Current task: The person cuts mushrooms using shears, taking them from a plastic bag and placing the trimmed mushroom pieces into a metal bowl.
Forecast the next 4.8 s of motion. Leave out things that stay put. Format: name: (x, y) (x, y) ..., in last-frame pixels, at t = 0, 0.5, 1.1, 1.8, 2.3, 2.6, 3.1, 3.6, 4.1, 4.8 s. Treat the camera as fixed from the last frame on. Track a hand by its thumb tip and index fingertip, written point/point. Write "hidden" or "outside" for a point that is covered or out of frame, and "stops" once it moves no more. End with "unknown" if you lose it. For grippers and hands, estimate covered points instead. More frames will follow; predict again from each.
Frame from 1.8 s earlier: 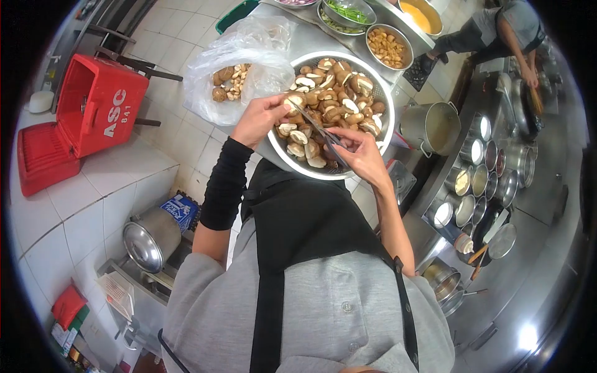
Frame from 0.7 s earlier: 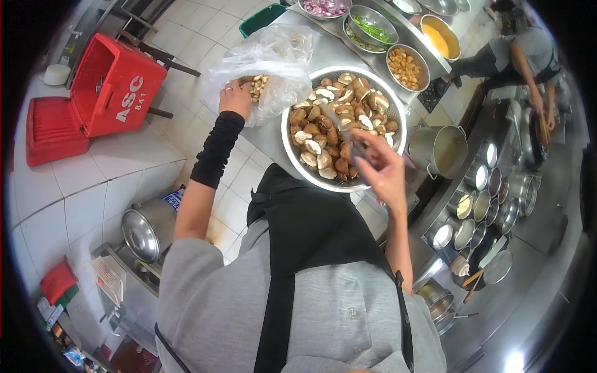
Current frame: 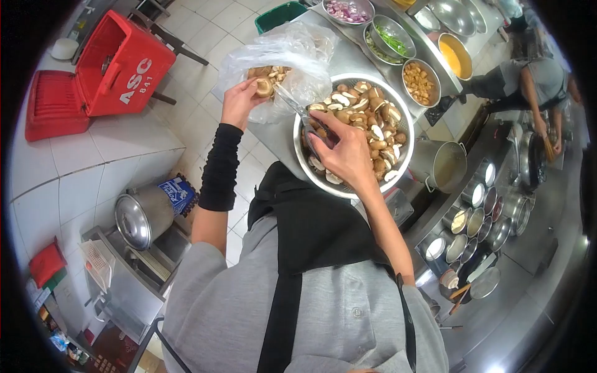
kitchen shears: (304, 116) (301, 113) (299, 116) (354, 160) (390, 179) (401, 168) (368, 153) (299, 111) (297, 113) (326, 130)
shiitake mushroom: (264, 88) (270, 87) (259, 96) (338, 125) hidden hidden hidden hidden hidden hidden
shiitake mushroom: (263, 71) (263, 71) (263, 71) (263, 71) (263, 71) (263, 71) (263, 78) (262, 87) (267, 86) (276, 96)
left hand: (255, 83)/(261, 79) (262, 92)/(268, 85) (254, 94)/(262, 91) (335, 130)/(340, 127) (353, 132)/(364, 111) (367, 127)/(375, 99) (263, 74)/(265, 68) (258, 90)/(258, 80) (259, 92)/(261, 82) (275, 98)/(275, 85)
right hand: (313, 138)/(317, 116) (310, 134)/(313, 111) (305, 127)/(305, 109) (358, 175)/(358, 157) (390, 189)/(393, 173) (400, 183)/(404, 168) (372, 171)/(374, 151) (305, 130)/(309, 111) (306, 133)/(309, 111) (332, 150)/(334, 131)

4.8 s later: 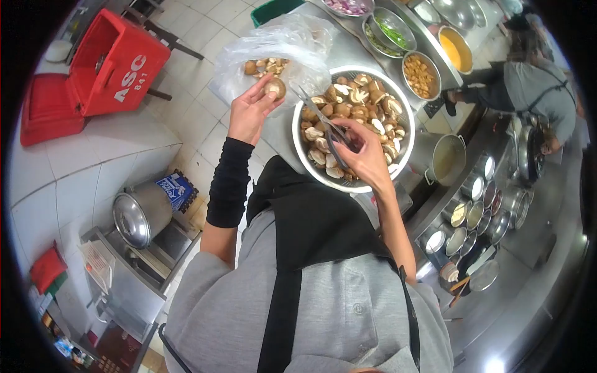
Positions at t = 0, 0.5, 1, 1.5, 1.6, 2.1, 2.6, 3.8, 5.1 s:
kitchen shears: (326, 124) (367, 159) (402, 177) (397, 156) (389, 148) (314, 121) (302, 121) (299, 109) (372, 158)
shiitake mushroom: (274, 90) (353, 126) hidden hidden hidden hidden hidden hidden hidden
shiitake mushroom: (250, 68) (250, 68) (250, 68) (250, 68) (252, 69) (266, 77) (262, 83) (261, 90) (353, 126)
left hand: (274, 92)/(274, 78) (350, 129)/(355, 129) (367, 140)/(373, 108) (272, 87)/(277, 79) (256, 74)/(263, 64) (253, 78)/(263, 68) (255, 88)/(259, 73) (255, 91)/(257, 89) (356, 132)/(358, 131)
right hand: (334, 144)/(335, 125) (370, 175)/(371, 159) (400, 186)/(401, 170) (395, 172)/(399, 156) (388, 167)/(393, 150) (323, 144)/(327, 120) (314, 140)/(316, 119) (304, 121)/(305, 107) (366, 181)/(374, 161)

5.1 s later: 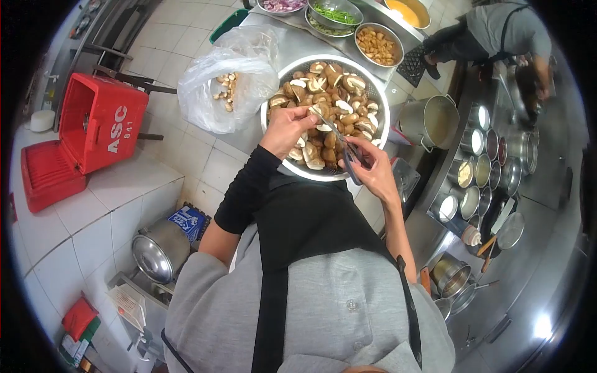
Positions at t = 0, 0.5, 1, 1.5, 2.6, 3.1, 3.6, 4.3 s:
kitchen shears: (340, 139) (343, 150) (387, 152) (281, 82) (281, 19) (310, 26) (269, 39) (287, 45)
translucent plastic bag of mushrooms: (227, 90) (227, 90) (227, 90) (227, 90) (241, 54) (245, 53) (236, 41) (240, 66)
left hand: (316, 119)/(321, 117) (317, 127)/(314, 122) (344, 129)/(348, 104) (203, 113)/(195, 103) (227, 69)/(212, 70) (189, 82)/(200, 72) (218, 42)/(223, 15) (245, 70)/(247, 66)
right hand: (340, 164)/(345, 141) (350, 164)/(346, 147) (389, 164)/(389, 144) (257, 86)/(285, 62) (268, 32)/(298, 22) (308, 21)/(308, 19) (277, 52)/(277, 47) (294, 64)/(303, 46)

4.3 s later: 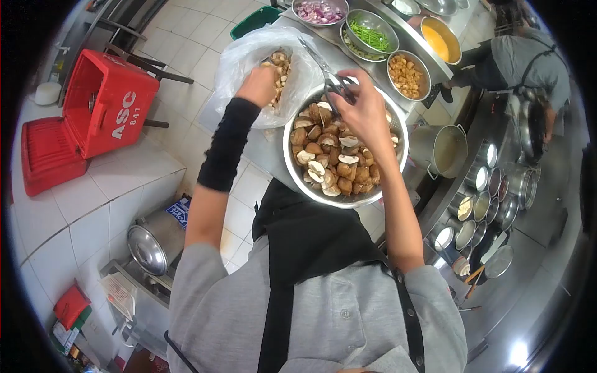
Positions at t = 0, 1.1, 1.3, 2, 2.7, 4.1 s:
kitchen shears: (327, 73) (296, 121) (304, 121) (364, 178) (388, 189) (388, 156)
shiitake mushroom: (269, 65) (265, 97) (260, 104) (346, 147) hidden hidden
left hand: (272, 83)/(275, 78) (254, 97)/(262, 93) (253, 102)/(258, 95) (343, 153)/(345, 156) (355, 137)/(363, 112) (279, 81)/(269, 73)
right hand: (332, 96)/(344, 76) (306, 138)/(309, 119) (314, 136)/(316, 118) (364, 195)/(368, 177) (388, 198)/(389, 181) (387, 173)/(393, 157)

